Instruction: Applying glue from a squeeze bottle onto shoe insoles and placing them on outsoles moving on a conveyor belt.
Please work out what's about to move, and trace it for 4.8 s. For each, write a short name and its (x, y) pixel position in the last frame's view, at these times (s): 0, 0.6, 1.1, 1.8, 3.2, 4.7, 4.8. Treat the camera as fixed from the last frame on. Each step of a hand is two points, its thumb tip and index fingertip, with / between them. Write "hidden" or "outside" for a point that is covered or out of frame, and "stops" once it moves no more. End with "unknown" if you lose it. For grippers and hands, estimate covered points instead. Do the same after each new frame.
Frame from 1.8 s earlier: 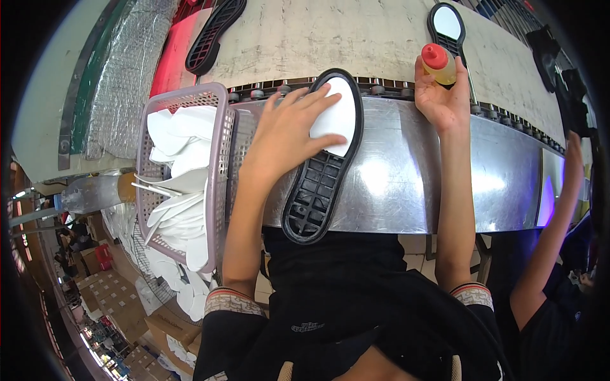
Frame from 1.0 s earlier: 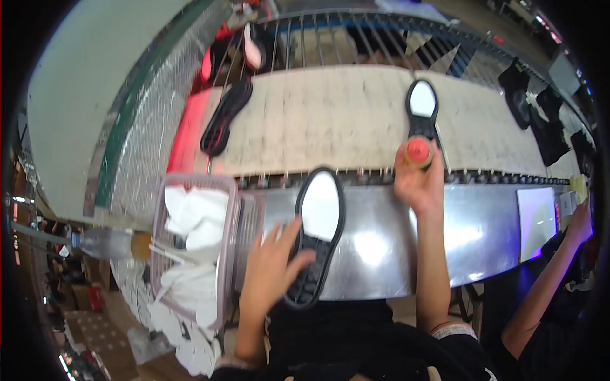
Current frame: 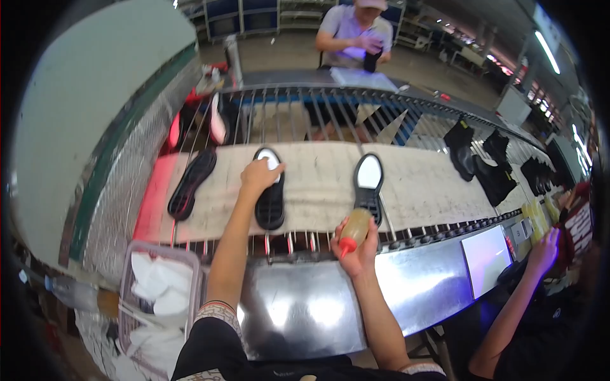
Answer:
glue squeeze bottle with red cap: (354, 231) (364, 229) (372, 225) (360, 220) (326, 223) (329, 236) (332, 232)
black outsole with white forefoot pad: (269, 189) (276, 154) (294, 142) stops
left hand: (283, 169)/(267, 164) (296, 171)/(288, 156) (296, 187)/(284, 168) unknown
right hand: (373, 218)/(350, 217) (378, 215)/(356, 216) (384, 209)/(360, 210) (382, 212)/(355, 206) (354, 215)/(350, 220) (343, 222)/(333, 214) (342, 220)/(333, 213)

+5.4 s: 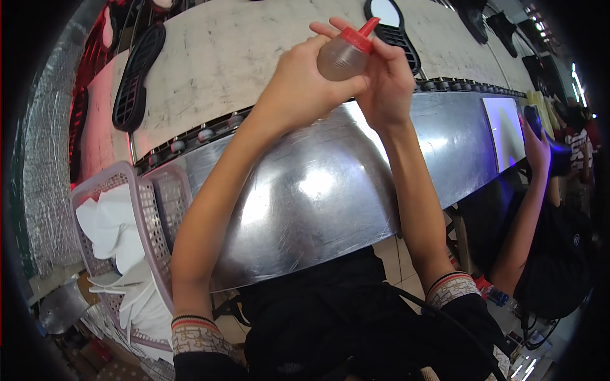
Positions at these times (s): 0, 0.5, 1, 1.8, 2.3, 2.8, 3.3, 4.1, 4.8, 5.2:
glue squeeze bottle with red cap: (343, 55) hidden hidden hidden outside hidden outside outside hidden hidden

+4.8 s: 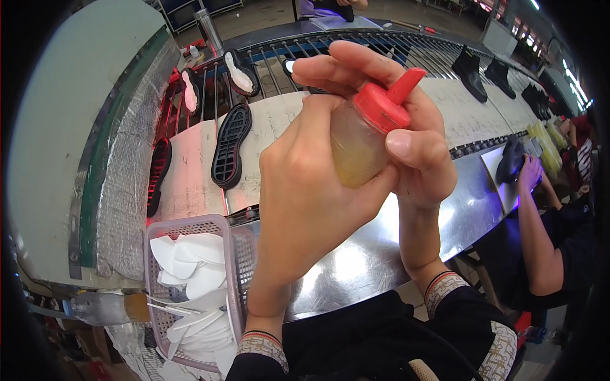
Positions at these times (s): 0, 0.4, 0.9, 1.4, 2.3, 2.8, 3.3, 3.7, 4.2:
glue squeeze bottle with red cap: (368, 131) (359, 123) (351, 127) (348, 128) (324, 137) (326, 135) (353, 153) (358, 140) (318, 110)
left hand: (386, 159)/(350, 114) (371, 132)/(337, 96) (373, 139)/(332, 97) (372, 143)/(329, 97) (355, 158)/(321, 113) (356, 160)/(323, 113) (374, 180)/(349, 112) (377, 164)/(349, 104) (330, 127)/(300, 85)
right hand: (401, 138)/(332, 47) (381, 112)/(342, 63) (385, 130)/(332, 67) (396, 124)/(334, 55) (378, 128)/(319, 61) (367, 131)/(318, 62) (370, 166)/(352, 90) (368, 145)/(347, 85) (336, 130)/(326, 55)

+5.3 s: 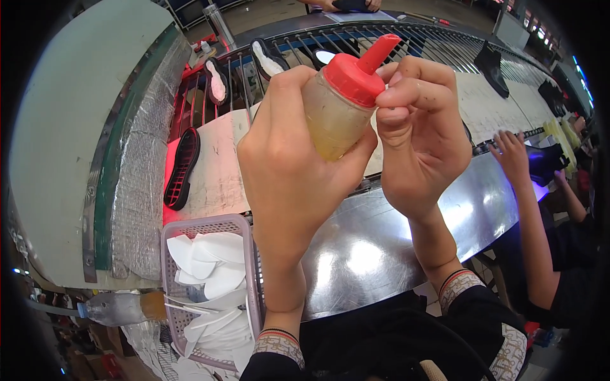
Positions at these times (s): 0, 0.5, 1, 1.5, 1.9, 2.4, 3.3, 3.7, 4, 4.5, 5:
glue squeeze bottle with red cap: (340, 105) (336, 105) (333, 105) (326, 106) (318, 99) (312, 100) (332, 95) (327, 90) (326, 91) (315, 90) (320, 99)
left hand: (358, 121)/(321, 75) (363, 115)/(320, 74) (367, 121)/(324, 83) (368, 122)/(323, 84) (351, 112)/(302, 73) (347, 114)/(296, 71) (354, 106)/(311, 64) (353, 101)/(311, 67) (358, 99)/(315, 69) (353, 98)/(308, 70) (370, 114)/(334, 72)
right hand: (372, 110)/(379, 95) (378, 104)/(381, 97) (385, 111)/(383, 104) (402, 118)/(384, 111) (397, 138)/(387, 124) (384, 136)/(398, 133) (442, 107)/(419, 86) (445, 96)/(413, 74) (418, 96)/(386, 41) (407, 106)/(399, 44) (430, 89)/(449, 71)

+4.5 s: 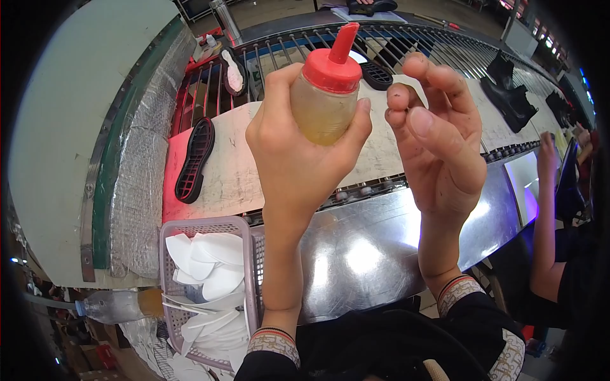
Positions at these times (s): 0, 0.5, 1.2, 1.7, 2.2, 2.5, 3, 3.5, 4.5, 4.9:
glue squeeze bottle with red cap: (325, 96) (330, 106) (310, 133) (328, 120) (370, 114) (376, 120) (380, 133) (382, 185) (397, 153) (391, 136)
left hand: (365, 106)/(319, 74) (383, 128)/(346, 77) (323, 185)/(361, 88) (376, 173)/(348, 82) (388, 130)/(352, 76) (390, 139)/(364, 95) (401, 167)/(383, 110) (350, 274)/(414, 202) (422, 191)/(399, 142) (409, 147)/(374, 110)
right hand: (423, 123)/(420, 54) (448, 105)/(470, 89) (423, 117)/(445, 111) (428, 119)/(449, 96) (409, 120)/(381, 66) (409, 117)/(385, 72) (427, 130)/(388, 83) (450, 167)/(396, 125) (438, 99)/(402, 97) (425, 126)/(381, 94)

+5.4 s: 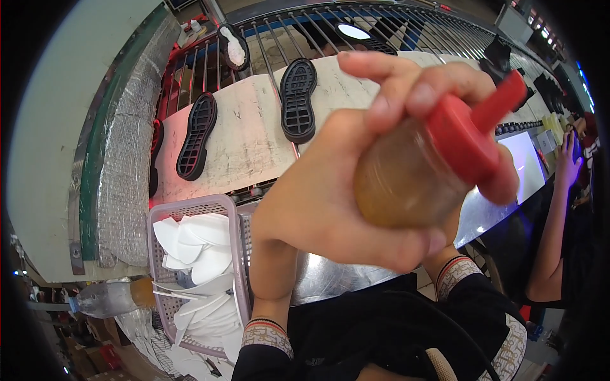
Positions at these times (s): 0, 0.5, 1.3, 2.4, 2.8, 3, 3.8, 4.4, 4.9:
glue squeeze bottle with red cap: (427, 160) (452, 209) (365, 89) (351, 61) (419, 166) (413, 165) (416, 144) (416, 140) (417, 147)
black outsole with grid pattern: (297, 100) (297, 100) (297, 100) (297, 100) (297, 100) (313, 99) (328, 216) stops
left hand: (413, 243)/(436, 120) (460, 261)/(490, 166) (391, 111)/(358, 66) (373, 81)/(335, 54) (352, 115)/(334, 84) (322, 113)/(304, 89) (229, 377)/(224, 370) (223, 376)/outside (197, 344)/(198, 349)
right hand: (495, 189)/(398, 92) (511, 206)/(436, 136) (371, 67)/(360, 53) (385, 52)/(392, 18) (407, 152)/(416, 149) (395, 159)/(407, 154) (397, 132)/(416, 122) (423, 131)/(415, 103) (421, 144)/(415, 120)

